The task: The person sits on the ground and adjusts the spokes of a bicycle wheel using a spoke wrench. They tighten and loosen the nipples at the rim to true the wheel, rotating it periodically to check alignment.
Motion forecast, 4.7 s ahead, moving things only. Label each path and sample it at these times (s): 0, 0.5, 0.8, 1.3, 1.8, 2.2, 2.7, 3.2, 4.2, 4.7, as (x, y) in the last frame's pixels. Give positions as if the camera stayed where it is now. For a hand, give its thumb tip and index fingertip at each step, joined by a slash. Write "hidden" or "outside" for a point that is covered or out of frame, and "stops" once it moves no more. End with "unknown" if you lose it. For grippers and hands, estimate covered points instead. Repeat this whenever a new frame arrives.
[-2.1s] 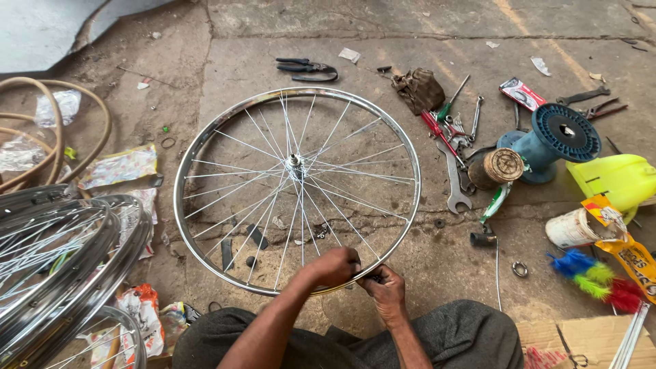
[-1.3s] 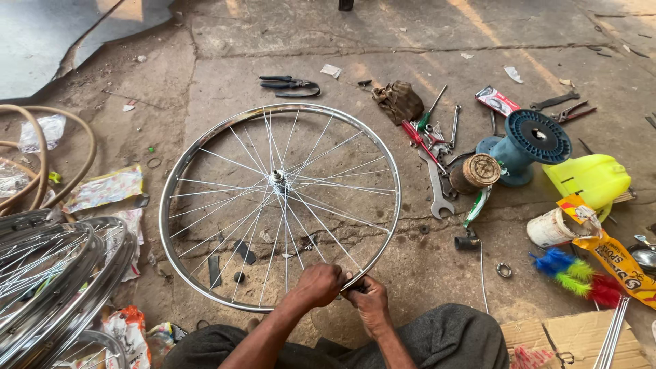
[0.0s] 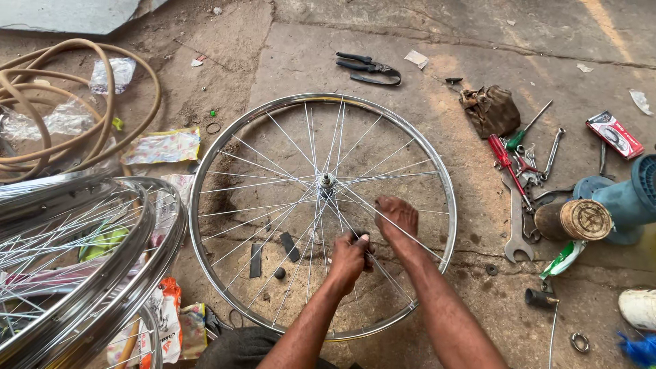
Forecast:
chrome spoked bicycle wheel: (323, 212) (329, 219) (326, 210) (325, 221) (327, 212) (330, 206) (339, 210) (322, 207) (319, 199) (317, 204)
small dark spoke wrench: (361, 248) (360, 243) hidden hidden hidden hidden hidden hidden (379, 284) hidden
left hand: (365, 237)/(366, 232) (368, 255)/(363, 242) (379, 295)/(369, 287) (373, 312)/(365, 321) (379, 304)/(378, 311) (389, 299)/(383, 305) (388, 303)/(381, 300) (384, 295)/(378, 295) (391, 291)/(381, 293) (376, 286)/(376, 279)
right hand: (383, 203)/(384, 214) (390, 270)/(390, 270) (420, 269)/(417, 261) (432, 307)/(430, 300) (396, 311)/(393, 303) (392, 301)/(394, 296) (385, 295)/(391, 292) (386, 305)/(393, 303) (391, 307)/(400, 307) (391, 310)/(396, 307)

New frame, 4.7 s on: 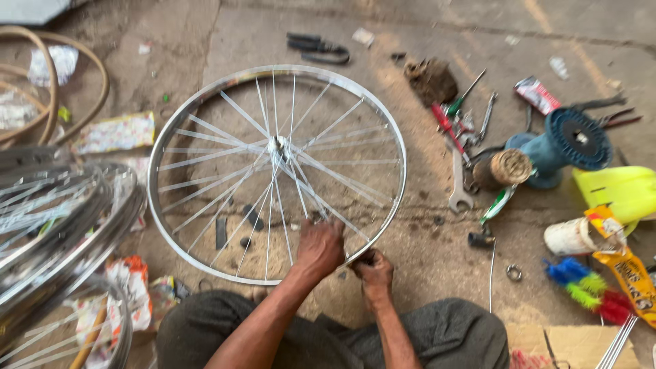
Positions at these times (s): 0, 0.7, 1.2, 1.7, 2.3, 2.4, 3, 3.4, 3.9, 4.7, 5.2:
left hand: (336, 238)/(336, 233) (355, 255)/(353, 259) (351, 244)/(347, 249) (343, 253)/(340, 253) (346, 250)/(342, 259) (344, 251)/(342, 259) (344, 250)/(341, 258) (345, 251)/(342, 257) (351, 252)/(343, 257) stops

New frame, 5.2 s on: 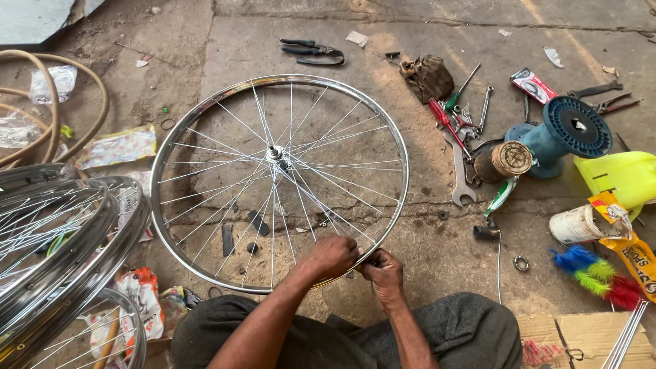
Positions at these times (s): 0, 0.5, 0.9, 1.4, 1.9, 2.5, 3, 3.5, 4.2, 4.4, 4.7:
chrome spoked bicycle wheel: (280, 181) (265, 181) (263, 186) (285, 194) (298, 187) (290, 171) stops
left hand: (357, 251)/(347, 261) (316, 231)/(322, 232) (341, 255)/(338, 257) (342, 279)/(339, 289) (352, 280)/(349, 295) (352, 253)/(350, 265) (356, 249)/(353, 262) (356, 251)/(356, 262) stops
right hand: (358, 263)/(361, 260) (323, 281)/(327, 275) (321, 292)/(322, 292) (414, 252)/(407, 257) (423, 258)/(418, 248) (407, 268)/(403, 268) (372, 278)/(373, 271) (363, 270)/(369, 267) (364, 268)/(372, 267) stops

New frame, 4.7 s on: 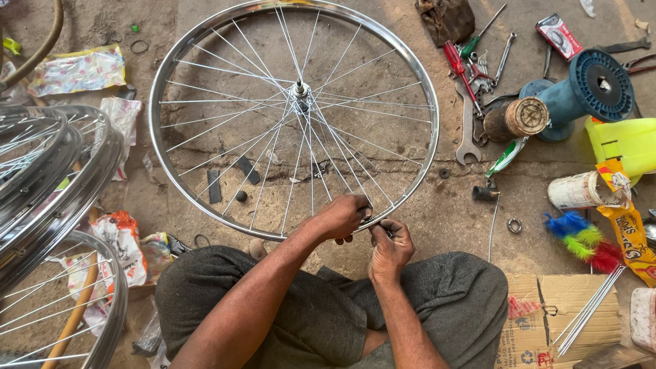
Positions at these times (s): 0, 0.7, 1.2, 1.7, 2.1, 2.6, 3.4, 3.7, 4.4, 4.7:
chrome spoked bicycle wheel: (293, 117) (296, 117) (293, 122) (293, 125) (296, 124) (294, 119) (292, 117) (291, 117) (289, 130) (284, 140)
small dark spoke wrench: hidden hidden hidden (356, 207) (356, 206) (355, 206) (341, 205) (343, 211) hidden hidden
left hand: (367, 209)/(364, 219) (350, 204)/(348, 208) (355, 218)/(348, 220) (360, 216)/(351, 225) (362, 214)/(349, 224) (362, 217)/(352, 225) (348, 198)/(344, 207) (346, 207)/(342, 214) (334, 228)/(331, 239) (310, 241)/(306, 245)
right hand: (374, 227)/(382, 223) (366, 228)/(373, 224) (362, 227)/(368, 226) (362, 224)/(368, 224) (362, 225)/(367, 223) (361, 227)/(365, 223) (359, 230)/(362, 225) (360, 230)/(362, 227) (355, 246)/(353, 244) (367, 231)/(363, 228)

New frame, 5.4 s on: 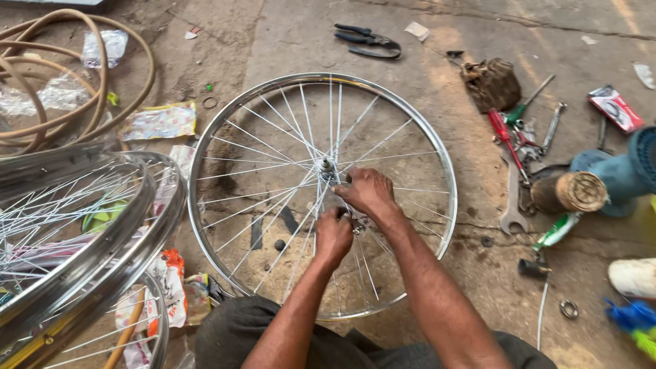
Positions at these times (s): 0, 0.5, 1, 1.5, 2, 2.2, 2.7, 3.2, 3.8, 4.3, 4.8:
chrome spoked bicycle wheel: (323, 193) (322, 187) (322, 190) (333, 196) (330, 197) (329, 195) (331, 184) (335, 200) stops
small dark spoke wrench: (342, 213) (334, 204) (331, 203) (338, 207) (341, 212) (346, 219) (348, 213) (346, 223) (354, 228) (354, 221) (344, 217)
left hand: (348, 217)/(352, 212) (341, 208)/(334, 202) (336, 210)/(335, 208) (342, 208)/(338, 210) (346, 218)/(343, 216) (359, 226)/(348, 216) (360, 223)/(350, 208) (357, 227)/(350, 229) (364, 227)/(367, 228) (367, 221)/(365, 220) (360, 218)/(356, 215)
right hand: (339, 188)/(350, 181) (334, 190)/(353, 181) (339, 179)/(350, 174) (342, 192)/(353, 193) (378, 259)/(389, 265) (376, 268)/(388, 277) (375, 277)/(381, 288) (383, 282)/(395, 288) (395, 283)/(403, 295) (486, 264)/(485, 264) (463, 292)/(466, 283)

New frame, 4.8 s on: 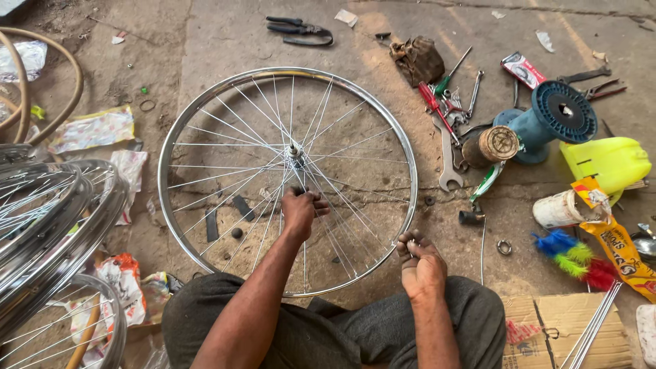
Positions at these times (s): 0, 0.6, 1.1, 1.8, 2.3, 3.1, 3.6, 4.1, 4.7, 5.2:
chrome spoked bicycle wheel: (289, 178) (287, 177) (287, 180) (292, 175) (307, 170) (289, 163) (286, 165) (286, 163) (287, 170) (290, 170)
small dark spoke wrench: (299, 192) (309, 187) (313, 190) (315, 204) (341, 250) (351, 243) (350, 245) (350, 242) hidden hidden
left hand: (313, 191)/(310, 189) (319, 191)/(317, 182) (319, 191)/(319, 187) (323, 204)/(324, 207) (348, 249)/(346, 255) (359, 245)/(353, 243) (359, 244)/(351, 245) (357, 245)/(350, 248) (357, 254)/(352, 258) (359, 254)/(352, 259)
right hand: (413, 242)/(414, 234) (411, 243)/(410, 237) (413, 248)/(411, 239) (381, 268)/(381, 264) (396, 253)/(398, 248) (370, 272)/(371, 265) (361, 268)/(367, 266) (360, 264)/(368, 260) (357, 264)/(363, 260) (355, 264)/(363, 260)

